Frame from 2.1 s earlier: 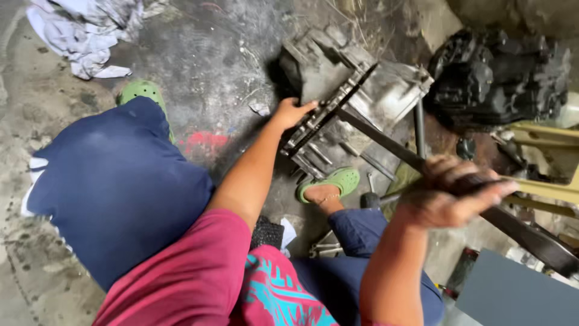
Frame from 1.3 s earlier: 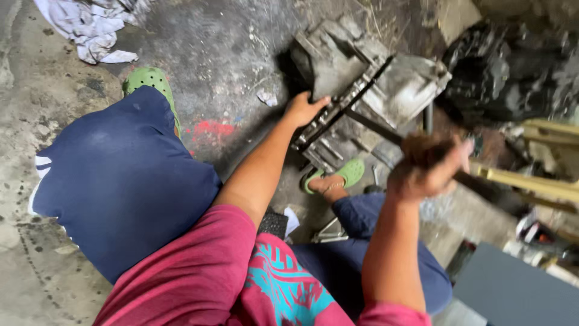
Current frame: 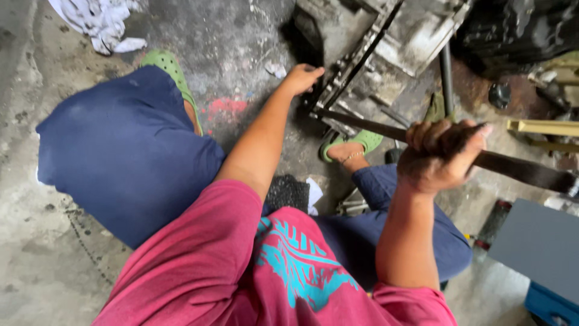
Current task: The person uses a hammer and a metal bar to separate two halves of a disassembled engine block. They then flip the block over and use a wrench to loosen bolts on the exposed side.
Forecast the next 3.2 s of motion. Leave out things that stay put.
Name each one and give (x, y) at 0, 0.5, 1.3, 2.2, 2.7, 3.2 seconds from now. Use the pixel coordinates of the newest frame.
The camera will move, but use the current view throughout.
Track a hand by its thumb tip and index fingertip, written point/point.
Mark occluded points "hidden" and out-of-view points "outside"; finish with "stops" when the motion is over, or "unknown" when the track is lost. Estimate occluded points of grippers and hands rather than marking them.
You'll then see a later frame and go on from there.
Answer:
gray metal engine block casing: (371, 50) (372, 47) (363, 53) (359, 37) (366, 22) (374, 3)
dark steel pry bar: (443, 148) (392, 169) (448, 56) hidden hidden hidden
left hand: (332, 64)/(324, 70) (329, 71)/(320, 81) (328, 82)/(323, 102) (262, 48)/(283, 75) outside outside
right hand: (488, 131)/(448, 148) (415, 170)/(396, 177) (456, 29)/(438, 55) unknown

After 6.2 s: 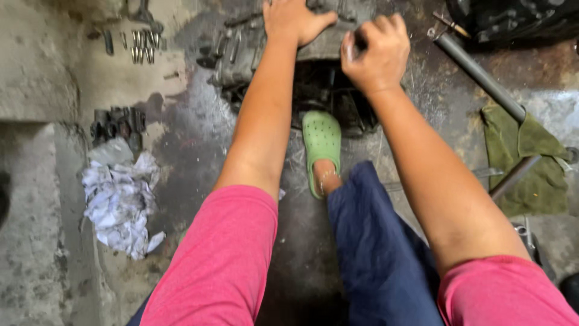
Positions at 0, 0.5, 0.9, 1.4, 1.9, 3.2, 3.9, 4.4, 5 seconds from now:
gray metal engine block casing: (294, 63) (308, 50) (311, 68) (289, 64) (284, 102) (314, 119) (317, 128) (309, 121) (299, 123)
flat silver tire lever: (470, 174) (470, 174) (470, 174) (470, 174) (470, 174) (470, 174) (470, 174) (470, 174) (457, 184)
right hand: (354, 39)/(363, 40) (369, 37)/(391, 42) (368, 54)/(382, 55) (331, 93)/(354, 95) (349, 143)/(364, 156) (389, 137)/(366, 130) (412, 103)/(411, 104) (416, 181)/(418, 190) (416, 167)/(417, 170)

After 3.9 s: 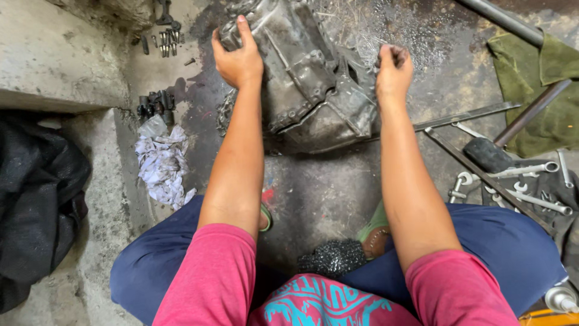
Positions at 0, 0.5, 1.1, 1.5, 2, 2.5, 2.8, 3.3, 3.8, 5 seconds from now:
gray metal engine block casing: (299, 81) (296, 78) (288, 82) (284, 78) (279, 75) (285, 80) (289, 77) (305, 84) (313, 93) (325, 66)
flat silver tire lever: (443, 120) (443, 120) (450, 121) (454, 112) (456, 149) (484, 87) (478, 93) (449, 97) (430, 128) (395, 118)
left hand: (242, 16)/(216, 26) (228, 21)/(217, 29) (219, 18)/(212, 28) (216, 2)/(201, 22) outside/(200, 21) (220, 7)/(204, 24) (218, 17)/(207, 27) (245, 39)/(219, 42) (282, 75)/(253, 70) (299, 61)/(265, 48)
right hand: (387, 44)/(388, 46) (421, 132)/(427, 142) (419, 117)/(424, 121) (426, 104)/(425, 104) (401, 122)/(392, 98) (420, 82)/(399, 66) (415, 103)/(405, 80) (465, 134)/(478, 120) (459, 171)/(464, 147) (410, 165)/(415, 146)

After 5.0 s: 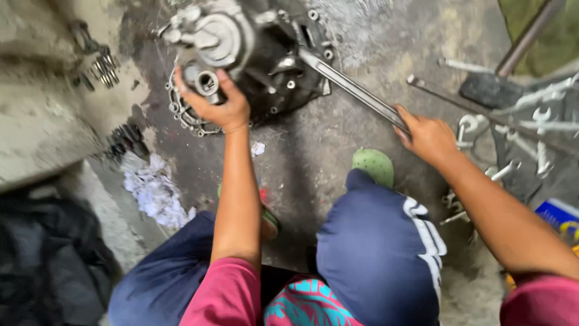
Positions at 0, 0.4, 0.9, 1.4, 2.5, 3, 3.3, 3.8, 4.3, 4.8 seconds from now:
gray metal engine block casing: (253, 62) (256, 51) (254, 46) (252, 49) (240, 63) (232, 61) (239, 75) (240, 67) (242, 71) (242, 74)
flat silver tire lever: (357, 92) (349, 97) (341, 104) (339, 106) (359, 101) (363, 80) (367, 84) (340, 109) (343, 116) (339, 124)
left hand: (220, 69)/(176, 68) (207, 72)/(169, 69) (208, 80)/(167, 75) (206, 85)/(166, 81) (178, 120)/(198, 115) (184, 130)/(197, 128) (187, 131)/(202, 129) (187, 122)/(205, 116) (184, 128)/(203, 118) (166, 120)/(185, 115)
right hand: (395, 131)/(396, 107) (377, 135)/(378, 111) (367, 139)/(380, 125) (367, 144)/(380, 134) (387, 123)/(394, 133) (408, 131)/(418, 145) (403, 140)/(413, 153) (417, 157)/(423, 170) (405, 156)/(409, 169) (402, 156)/(406, 168)

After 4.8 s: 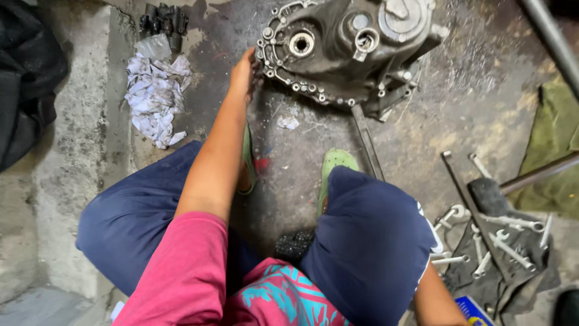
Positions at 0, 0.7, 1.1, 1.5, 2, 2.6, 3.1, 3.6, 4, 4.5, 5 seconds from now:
gray metal engine block casing: (346, 54) (351, 49) (348, 57) (348, 55) (348, 55) (347, 58) (354, 73) (354, 76) (348, 85) stops
flat silver tire lever: (369, 149) (366, 156) (366, 163) (365, 167) (367, 168) (410, 204) (423, 163) hidden hidden hidden hidden
left hand: (255, 37)/(265, 47) (269, 1)/(259, 27) (274, 6)/(254, 32) (281, 11)/(251, 40) (277, 9)/(252, 40) (275, 16)/(255, 42) (276, 40)/(262, 54) (277, 56)/(259, 62) (271, 60)/(262, 66) (267, 70)/(259, 78) (266, 71)/(256, 78)
right hand: (398, 206)/(392, 217) (383, 200)/(377, 210) (380, 197)/(374, 206) (379, 206)/(371, 212) (379, 218)/(376, 221) (416, 251)/(425, 257) (434, 66)/(417, 70) (418, 76)/(403, 81) (407, 99)/(393, 104) (412, 99)/(403, 100) (412, 102)/(405, 103)

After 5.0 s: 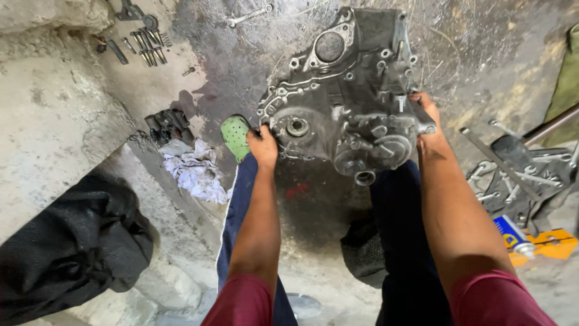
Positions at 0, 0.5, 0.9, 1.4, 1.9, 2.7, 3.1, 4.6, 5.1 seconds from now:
gray metal engine block casing: (348, 100) (345, 99) (346, 99) (345, 112) (344, 94) (343, 95) (343, 94) (320, 110) (342, 91)
flat silver tire lever: hidden hidden hidden hidden hidden hidden hidden (529, 123) (418, 168)
left hand: (262, 121)/(256, 125) (264, 122)/(253, 126) (264, 124)/(255, 128) (268, 132)/(251, 134) (265, 116)/(252, 120) (260, 118)/(253, 121) (260, 115)/(250, 111) (241, 116)/(243, 117) (263, 105)/(254, 104)
right hand: (415, 91)/(408, 94) (412, 89)/(406, 92) (412, 90)/(408, 92) (412, 86)/(407, 90) (412, 80)/(409, 84) (404, 90)/(407, 86) (401, 86)/(405, 85) (512, 128)/(513, 136) (398, 195)/(393, 193)

